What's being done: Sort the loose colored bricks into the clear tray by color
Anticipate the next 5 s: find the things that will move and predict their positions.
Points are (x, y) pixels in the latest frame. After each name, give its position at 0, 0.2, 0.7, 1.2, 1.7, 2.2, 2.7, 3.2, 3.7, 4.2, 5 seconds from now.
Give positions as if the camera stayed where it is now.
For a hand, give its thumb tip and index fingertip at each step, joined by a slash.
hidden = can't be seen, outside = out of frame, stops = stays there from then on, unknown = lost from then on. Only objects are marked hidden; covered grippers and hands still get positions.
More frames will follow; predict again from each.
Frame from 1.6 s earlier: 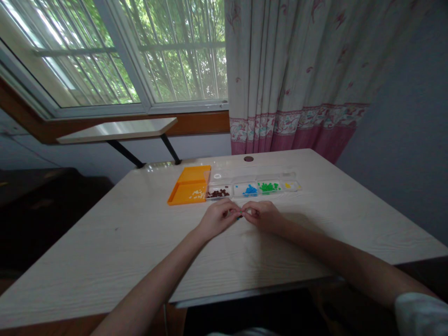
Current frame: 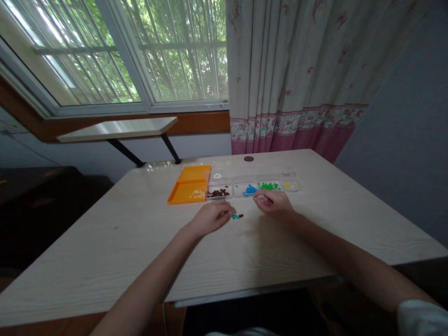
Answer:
small green brick: (255, 197) (254, 197) (255, 196) (269, 183) (267, 185) hidden hidden hidden hidden hidden hidden
small green brick: hidden hidden hidden hidden hidden hidden hidden (241, 211) (254, 196) (259, 193) (262, 186)
left hand: (229, 214)/(235, 214) (230, 216)/(238, 216) (229, 216)/(235, 213) (227, 215)/(232, 213) (226, 214)/(231, 212) (229, 214)/(232, 213) (232, 212)/(233, 212) (239, 214)/(241, 213) (231, 216)/(232, 217) (232, 221)/(234, 222) (231, 222)/(236, 221)
right hand: (256, 198)/(255, 198) (255, 199)/(254, 199) (256, 198)/(255, 199) (272, 184)/(270, 182) (270, 187)/(267, 185) (252, 207)/(250, 206) (248, 212)/(246, 211) (245, 214)/(242, 212) (257, 198)/(254, 198) (261, 195)/(258, 194) (264, 189)/(261, 187)

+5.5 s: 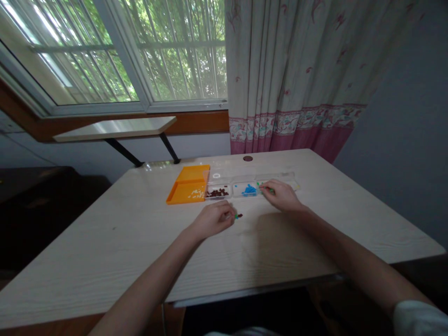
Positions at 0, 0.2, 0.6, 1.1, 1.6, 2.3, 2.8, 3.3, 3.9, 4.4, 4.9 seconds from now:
small green brick: hidden (237, 215) (239, 211) (249, 200) (258, 192) (258, 193) (258, 192) (268, 180) hidden hidden hidden
small blue brick: hidden hidden hidden hidden hidden hidden hidden hidden (236, 215) (240, 212) (253, 194)
left hand: (232, 218)/(235, 218) (234, 215)/(237, 214) (236, 214)/(238, 214) (230, 208)/(231, 209) (230, 218)/(233, 218) (228, 214)/(232, 214) (228, 215)/(233, 215) (229, 215)/(233, 215) (232, 214)/(234, 214) (237, 215)/(239, 214) (240, 217)/(243, 212)
right hand: (262, 190)/(259, 189) (245, 211)/(243, 206) (243, 215)/(241, 211) (251, 202)/(250, 200) (260, 194)/(258, 191) (260, 194)/(258, 192) (261, 194)/(258, 191) (271, 182)/(267, 179) (248, 209)/(244, 209) (244, 216)/(243, 214) (255, 195)/(253, 195)

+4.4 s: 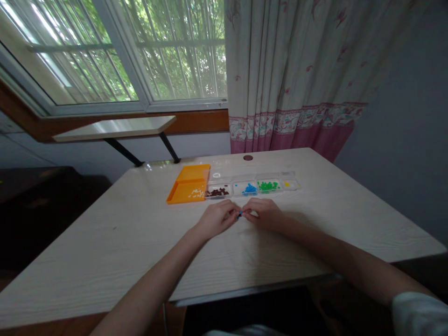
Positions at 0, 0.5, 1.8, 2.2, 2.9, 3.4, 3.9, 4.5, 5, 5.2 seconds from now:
small blue brick: (241, 211) (253, 193) (254, 185) hidden hidden hidden hidden hidden hidden hidden
small blue brick: hidden hidden hidden hidden (240, 204) (254, 189) (254, 187) hidden hidden hidden
left hand: (237, 215)/(240, 213) (241, 217)/(244, 211) (237, 210)/(243, 209) (236, 202)/(237, 202) (238, 204)/(238, 202) (238, 215)/(240, 213) (238, 215)/(241, 214) (236, 210)/(238, 208) stops
right hand: (245, 215)/(243, 213) (255, 195)/(253, 195) (257, 185)/(254, 184) (248, 199)/(244, 197) (244, 207)/(241, 206) (257, 191)/(254, 190) (257, 190)/(255, 189) (257, 187)/(255, 186) (245, 206)/(242, 204) (242, 211)/(239, 207)

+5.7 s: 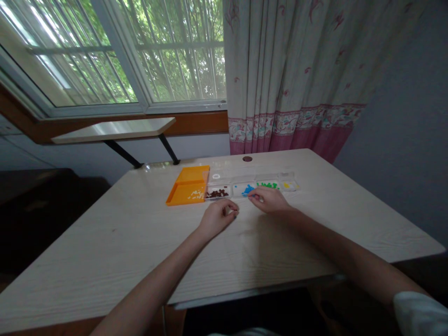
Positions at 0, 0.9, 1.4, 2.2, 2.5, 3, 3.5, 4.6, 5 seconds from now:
right hand: (252, 197)/(249, 197) (254, 191)/(251, 191) (254, 191)/(252, 192) (252, 191)/(246, 192) (251, 192)/(246, 192) (251, 196)/(247, 195) (251, 215)/(248, 211) (241, 216)/(240, 211) (242, 212)/(241, 210)

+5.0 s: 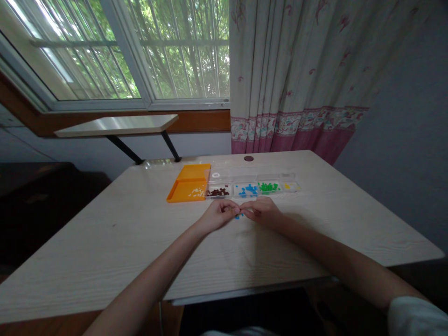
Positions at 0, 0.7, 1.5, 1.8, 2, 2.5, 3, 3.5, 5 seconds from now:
small brown brick: hidden (239, 206) (226, 193) (226, 194) (226, 194) (216, 191) hidden hidden hidden
small green brick: hidden hidden hidden hidden hidden hidden hidden (242, 211) (260, 188)
left hand: (240, 210)/(241, 214) (240, 208)/(240, 207) (223, 195)/(222, 192) (224, 194)/(223, 192) (223, 195)/(222, 192) (216, 192)/(215, 191) (235, 212)/(238, 211) (242, 213)/(241, 214) (233, 220)/(235, 219)
right hand: (242, 212)/(241, 210) (242, 207)/(243, 207) (244, 215)/(241, 215) (245, 216)/(242, 214) (245, 216)/(242, 214) (245, 216)/(242, 214) (245, 214)/(244, 212) (242, 213)/(243, 211) (262, 188)/(260, 187)

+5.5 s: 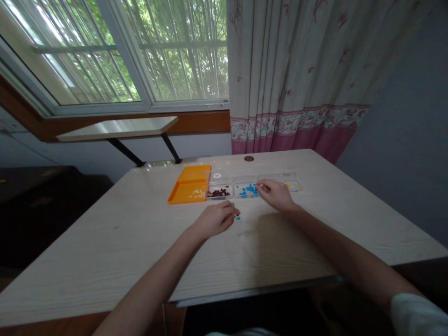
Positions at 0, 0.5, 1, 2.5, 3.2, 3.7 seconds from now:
small brown brick: hidden hidden hidden (240, 211) (233, 200) (232, 199)
left hand: (232, 217)/(239, 215) (234, 217)/(240, 214) (235, 216)/(239, 216) (241, 214)/(241, 211) (233, 203)/(234, 200) (230, 202)/(231, 199)
right hand: (258, 187)/(256, 186) (257, 186)/(255, 186) (247, 208)/(245, 208) (245, 214)/(244, 211) (245, 219)/(238, 217) (246, 219)/(239, 218)

